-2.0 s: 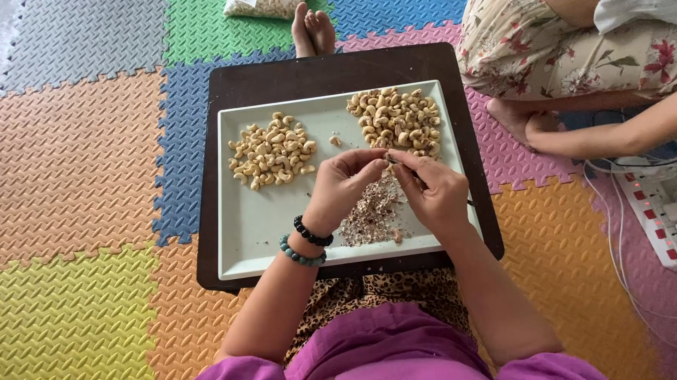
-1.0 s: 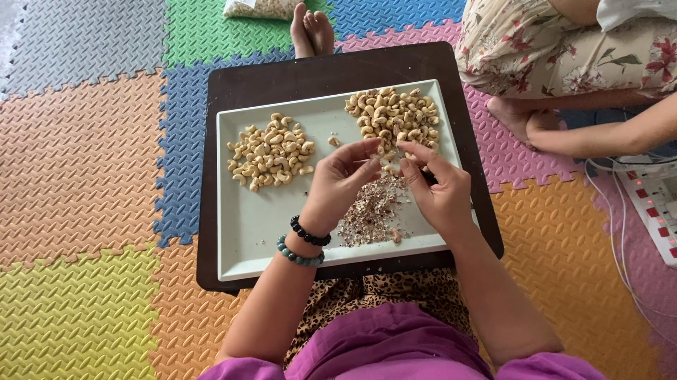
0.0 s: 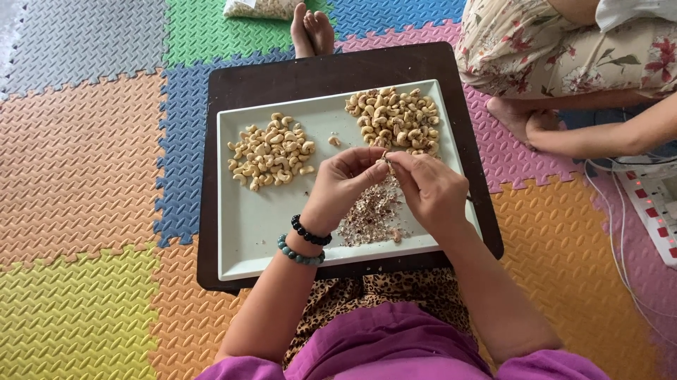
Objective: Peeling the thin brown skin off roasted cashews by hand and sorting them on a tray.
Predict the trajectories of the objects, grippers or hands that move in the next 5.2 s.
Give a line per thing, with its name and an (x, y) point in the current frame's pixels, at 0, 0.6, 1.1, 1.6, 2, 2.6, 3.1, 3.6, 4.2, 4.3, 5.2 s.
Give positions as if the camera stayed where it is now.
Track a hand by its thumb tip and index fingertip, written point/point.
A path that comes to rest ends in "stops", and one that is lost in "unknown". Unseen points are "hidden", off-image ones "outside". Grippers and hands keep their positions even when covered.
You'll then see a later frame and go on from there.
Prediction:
cashew nut: (382, 160) (381, 155) (383, 161) (382, 163) (381, 162) (384, 162) (389, 163) (356, 148) (304, 120) stops
left hand: (386, 166)/(383, 150) (374, 159)/(375, 147) (373, 162)/(377, 149) (377, 167)/(379, 153) (375, 165)/(379, 152) (379, 166)/(380, 153) (383, 167)/(384, 149) (356, 154)/(357, 143) (375, 180)/(370, 175) (373, 181)/(370, 178) (375, 165)/(376, 151)
right hand: (392, 164)/(390, 156) (390, 166)/(388, 156) (384, 169)/(386, 153) (391, 167)/(385, 156) (388, 168)/(385, 158) (389, 166)/(387, 156) (393, 160)/(392, 154) (402, 156)/(395, 152) (406, 155)/(400, 148) (404, 156)/(399, 148) (385, 168)/(387, 158)

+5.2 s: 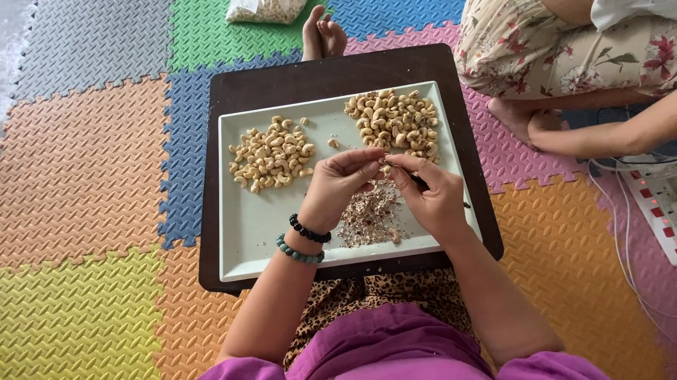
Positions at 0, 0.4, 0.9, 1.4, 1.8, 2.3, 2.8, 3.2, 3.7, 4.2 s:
small black-handled knife: (419, 182) (417, 181) (416, 181) (425, 179) (417, 181) (423, 179) (432, 176) (434, 175) (436, 175) (421, 179)
left hand: (376, 165)/(377, 152) (380, 164)/(375, 147) (383, 160)/(374, 143) (380, 158)/(370, 135) (380, 159)/(372, 140) (386, 162)/(377, 137) (338, 139)/(347, 134) (330, 127)/(331, 128) (392, 160)/(395, 147) (384, 162)/(383, 148)
right hand: (386, 168)/(388, 158) (389, 167)/(387, 155) (392, 164)/(386, 155) (398, 161)/(398, 152) (391, 164)/(388, 150) (390, 163)/(392, 157) (404, 156)/(402, 149) (408, 156)/(407, 147) (416, 155)/(413, 139) (392, 165)/(395, 151)

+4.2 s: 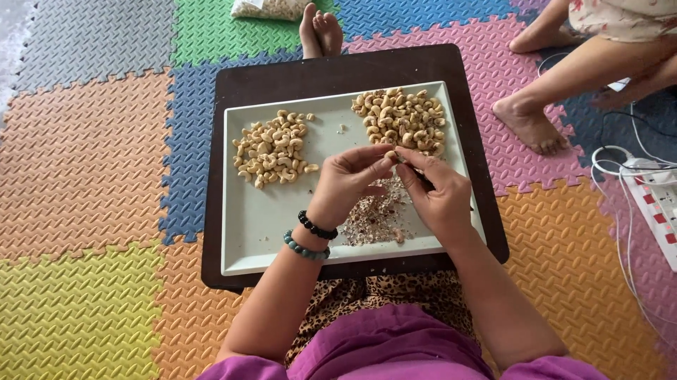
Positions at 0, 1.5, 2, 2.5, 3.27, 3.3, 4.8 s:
small black-handled knife: (424, 179) (424, 178) (423, 179) (423, 179) (420, 180) (423, 180) (441, 172)
cashew nut: (391, 156) (390, 159) (384, 157) (388, 156) (387, 159) (388, 157) (329, 117)
left hand: (387, 162)/(386, 148) (383, 159)/(390, 151) (376, 150)/(385, 145) (380, 157)/(386, 145) (379, 156)/(386, 147) (380, 155)/(386, 146) (384, 150)/(385, 141)
right hand: (395, 166)/(399, 151) (397, 159)/(393, 154) (394, 166)/(391, 160) (392, 167)/(391, 152) (399, 166)/(394, 156) (401, 166)/(395, 156) (419, 152)/(415, 142)

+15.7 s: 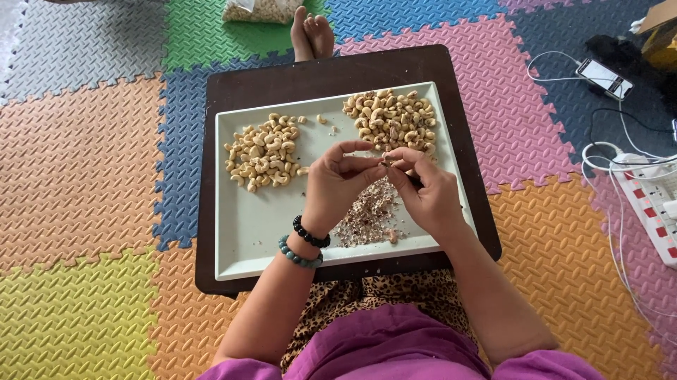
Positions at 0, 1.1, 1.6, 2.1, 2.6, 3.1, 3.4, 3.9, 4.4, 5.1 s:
small black-handled knife: (415, 180) (416, 178) (416, 177) (427, 175) (442, 175) (446, 175) (440, 175) (434, 173) (420, 180) (415, 180)
cashew nut: (384, 161) (383, 155) (387, 157) (384, 156) (317, 128) hidden hidden hidden hidden hidden
cashew nut: hidden hidden hidden hidden hidden hidden (369, 143) (307, 118) (387, 158) (383, 158)
left hand: (387, 173)/(371, 147) (373, 157)/(371, 146) (383, 164)/(370, 141) (378, 161)/(357, 129) (320, 135)/(317, 125) (362, 151)/(375, 142) (368, 150)/(368, 142) (305, 128)/(306, 115) (379, 165)/(383, 150) (382, 167)/(378, 155)
right hand: (387, 169)/(389, 156) (387, 167)/(388, 150) (388, 163)/(389, 155) (404, 158)/(402, 149) (420, 154)/(423, 135) (427, 154)/(433, 135) (420, 157)/(423, 140) (414, 158)/(413, 145) (393, 166)/(392, 151) (394, 165)/(390, 154)

